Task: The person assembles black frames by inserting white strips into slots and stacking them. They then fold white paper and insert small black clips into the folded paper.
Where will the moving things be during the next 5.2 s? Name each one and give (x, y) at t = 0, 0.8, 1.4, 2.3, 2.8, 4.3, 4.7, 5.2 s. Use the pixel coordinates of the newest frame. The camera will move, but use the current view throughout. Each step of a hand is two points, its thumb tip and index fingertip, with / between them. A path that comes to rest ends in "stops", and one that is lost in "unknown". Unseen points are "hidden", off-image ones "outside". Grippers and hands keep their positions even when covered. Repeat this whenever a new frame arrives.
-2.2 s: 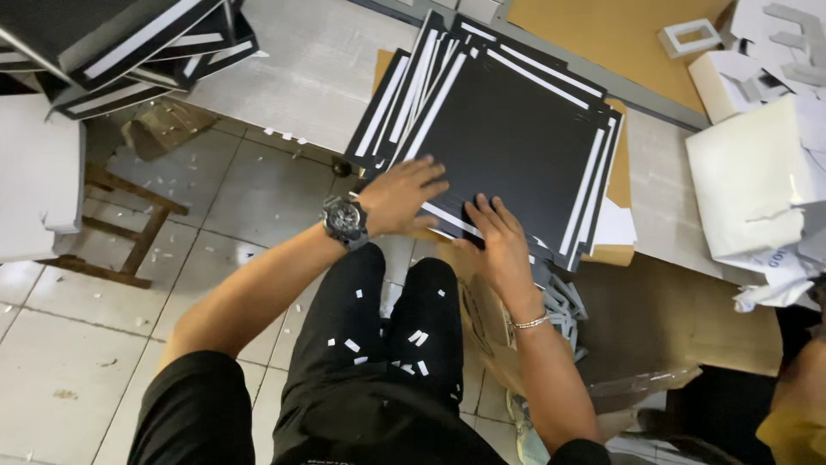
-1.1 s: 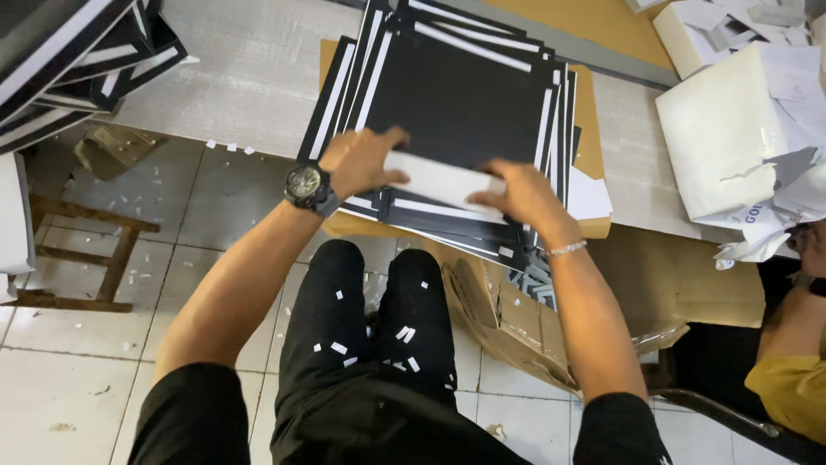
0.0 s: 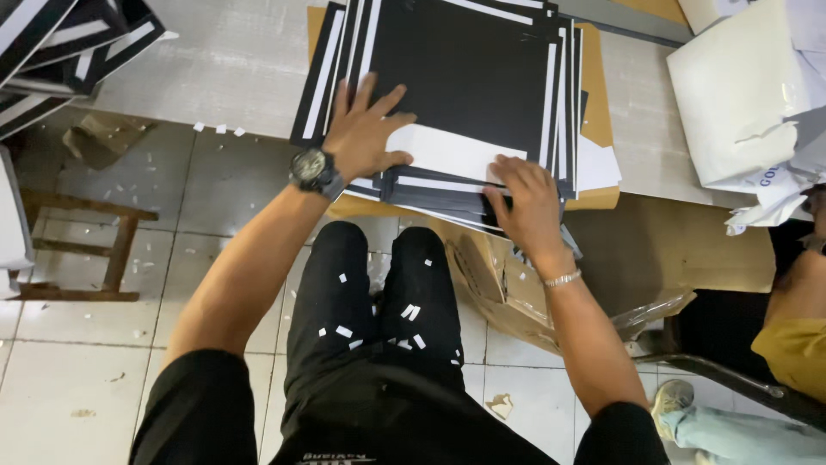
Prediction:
black cardboard sheet with white strips: (458, 78) (455, 72) (463, 73) (456, 83) (453, 94) (455, 78) stops
left hand: (409, 161)/(414, 117) (403, 162)/(417, 142) (409, 156)/(420, 132) (413, 155)/(412, 158) (408, 178)/(427, 155) (407, 146)/(418, 128) (410, 142)/(414, 142) (402, 162)/(414, 155)
right hand: (486, 189)/(490, 166) (452, 165)/(461, 153) (455, 162)/(458, 151) (470, 173)/(470, 172) (397, 204)/(423, 153) (445, 156)/(452, 144) (456, 158)/(459, 145) (476, 179)/(476, 172)

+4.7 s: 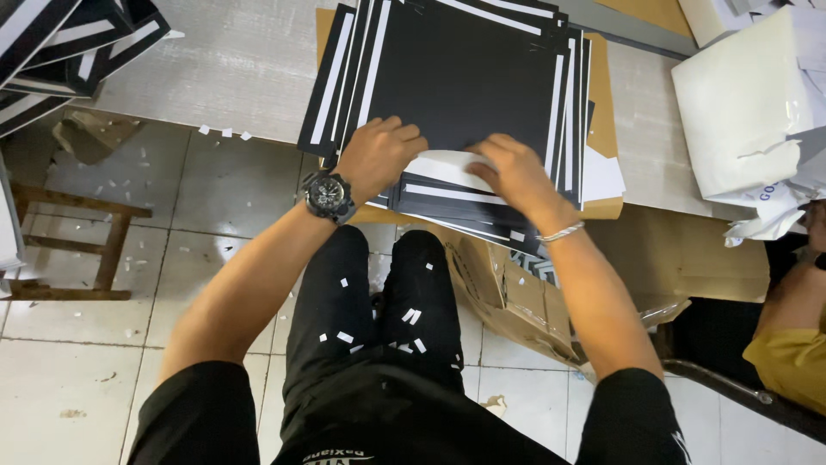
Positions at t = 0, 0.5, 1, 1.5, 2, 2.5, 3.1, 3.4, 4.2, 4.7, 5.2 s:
black cardboard sheet with white strips: (465, 88) (467, 89) (465, 95) (467, 90) (478, 101) (475, 142) (461, 126) (464, 110) (471, 92) (477, 102) (467, 101)
left hand: (419, 151)/(422, 151) (411, 171)/(422, 164) (398, 204)/(423, 163) (438, 192)/(437, 152) (441, 172)/(474, 155) (342, 133)/(374, 70) (395, 185)/(398, 190) (412, 166)/(414, 155) (421, 144)/(435, 115) (423, 159)/(439, 113) (412, 170)/(411, 147)
right hand: (464, 169)/(468, 155) (484, 190)/(483, 182) (394, 211)/(426, 159) (504, 213)/(524, 179) (615, 188)/(659, 168) (551, 242)/(543, 199) (502, 213)/(498, 208) (503, 192)/(505, 178) (430, 195)/(440, 148) (496, 189)/(507, 166) (466, 174)/(471, 148)

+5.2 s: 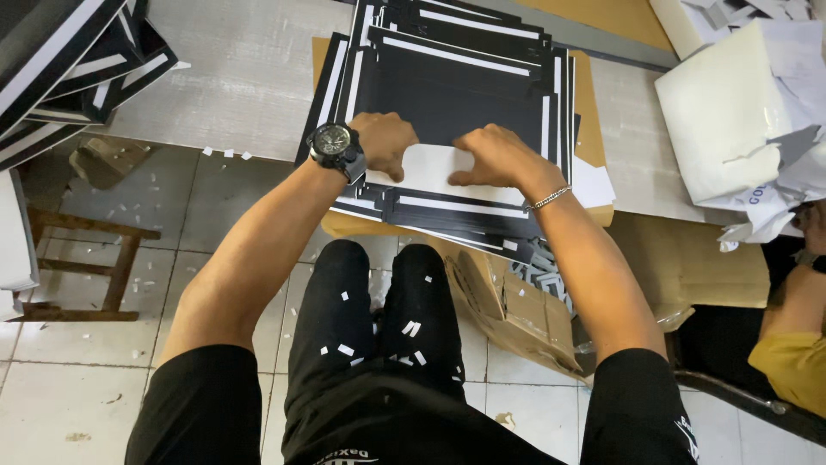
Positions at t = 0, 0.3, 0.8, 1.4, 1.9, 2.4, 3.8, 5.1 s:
black cardboard sheet with white strips: (454, 116) (454, 112) (451, 114) (457, 110) (462, 103) (465, 104) (466, 122) (467, 109)
left hand: (405, 183)/(403, 162) (403, 178)/(403, 160) (396, 174)/(400, 173) (390, 166)/(396, 170) (397, 155)/(403, 159) (401, 167)/(408, 167) (380, 205)/(412, 171) (411, 153)/(416, 151)
right hand: (455, 185)/(460, 160) (441, 184)/(449, 170) (445, 187)/(445, 176) (480, 189)/(479, 179) (500, 182)/(497, 169) (495, 188)/(489, 182) (500, 217)/(511, 185) (453, 164)/(460, 160)

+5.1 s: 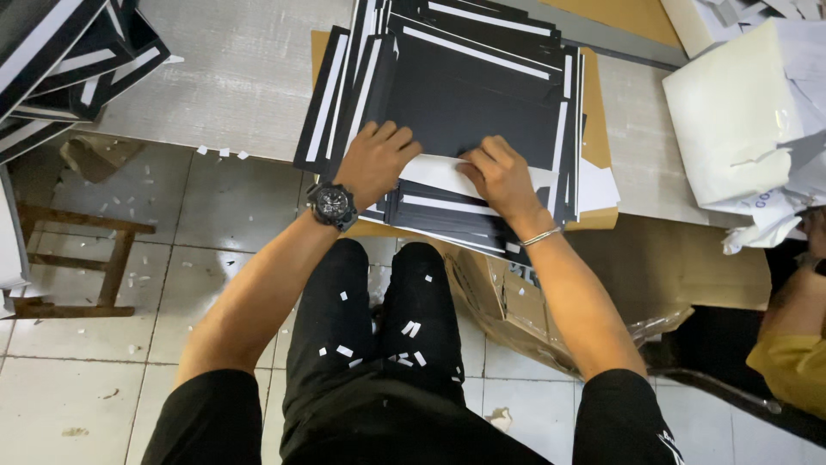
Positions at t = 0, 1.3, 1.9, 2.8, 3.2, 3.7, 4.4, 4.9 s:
black cardboard sheet with white strips: (470, 108) (471, 113) (475, 133) (458, 127) (471, 145) (460, 135) (475, 108) (471, 111)
left hand: (412, 153)/(417, 150) (411, 195)/(418, 161) (383, 169)/(361, 147) (436, 136)/(367, 99) (412, 119)/(349, 57) (405, 211)/(410, 204) (424, 168)/(442, 130) (424, 171)/(433, 137)
right hand: (455, 165)/(463, 161) (503, 209)/(510, 181) (539, 221)/(555, 217) (446, 330)/(459, 323) (496, 237)/(481, 224) (484, 230)/(468, 208) (480, 192)/(504, 129) (449, 220)/(453, 180)

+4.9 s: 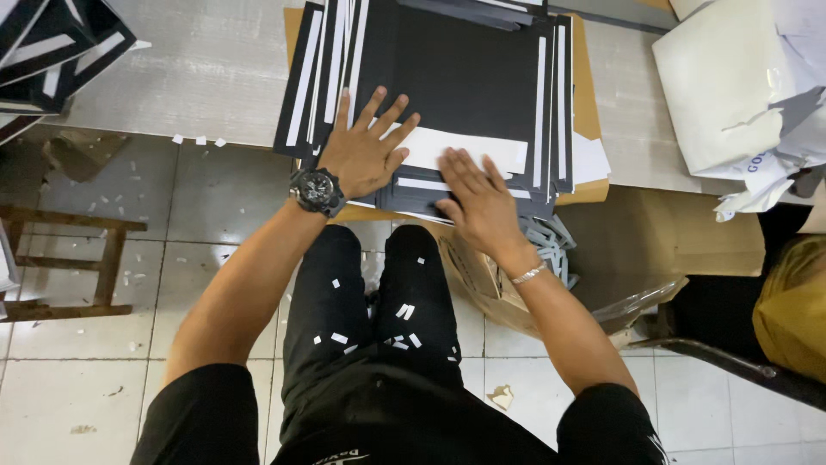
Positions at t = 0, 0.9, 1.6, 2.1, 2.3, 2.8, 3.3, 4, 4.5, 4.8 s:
left hand: (408, 150)/(416, 116) (407, 163)/(417, 134) (407, 157)/(411, 143) (409, 152)/(409, 158) (408, 151)/(408, 154) (396, 200)/(418, 165) (399, 197)/(418, 163) (425, 154)/(414, 153) (413, 146)/(420, 133) (411, 145)/(419, 132)
right hand: (436, 200)/(438, 158) (438, 169)/(443, 153) (460, 167)/(462, 153) (470, 166)/(477, 165) (479, 166)/(485, 160) (455, 221)/(475, 175) (443, 206)/(457, 163) (459, 178)/(463, 166) (456, 161)/(455, 142) (446, 157)/(448, 144)

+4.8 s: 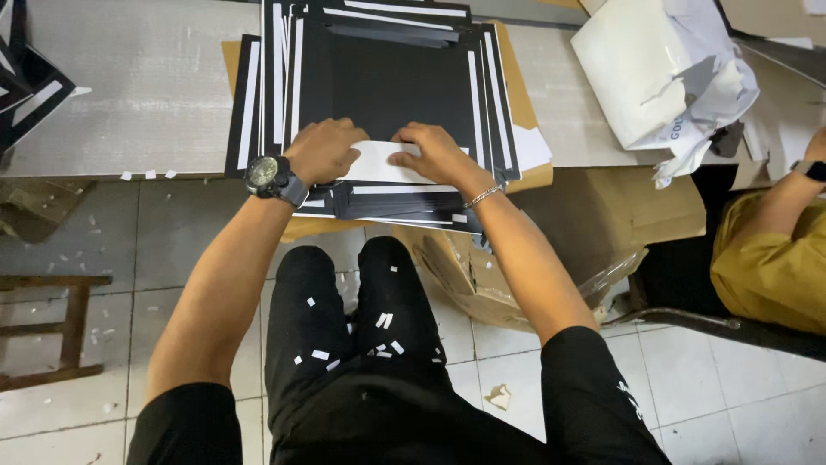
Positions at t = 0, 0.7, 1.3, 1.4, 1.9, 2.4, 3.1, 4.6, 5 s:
black cardboard sheet with white strips: (390, 93) (392, 92) (388, 90) (390, 91) (388, 93) (388, 92) (391, 94) (382, 107) (391, 122)
left hand: (358, 152)/(365, 139) (355, 157)/(362, 139) (355, 152)/(363, 140) (357, 152)/(363, 140) (355, 148)/(362, 139) (352, 160)/(360, 143) (345, 155)/(356, 147) (408, 189)/(415, 170) (354, 147)/(359, 150)
right hand: (391, 157)/(391, 145) (389, 155)/(391, 143) (387, 154)/(387, 149) (387, 156)/(388, 150) (389, 156)/(387, 149) (389, 162)/(390, 153) (407, 161)/(410, 151) (515, 168)/(508, 149) (504, 142)/(515, 124)

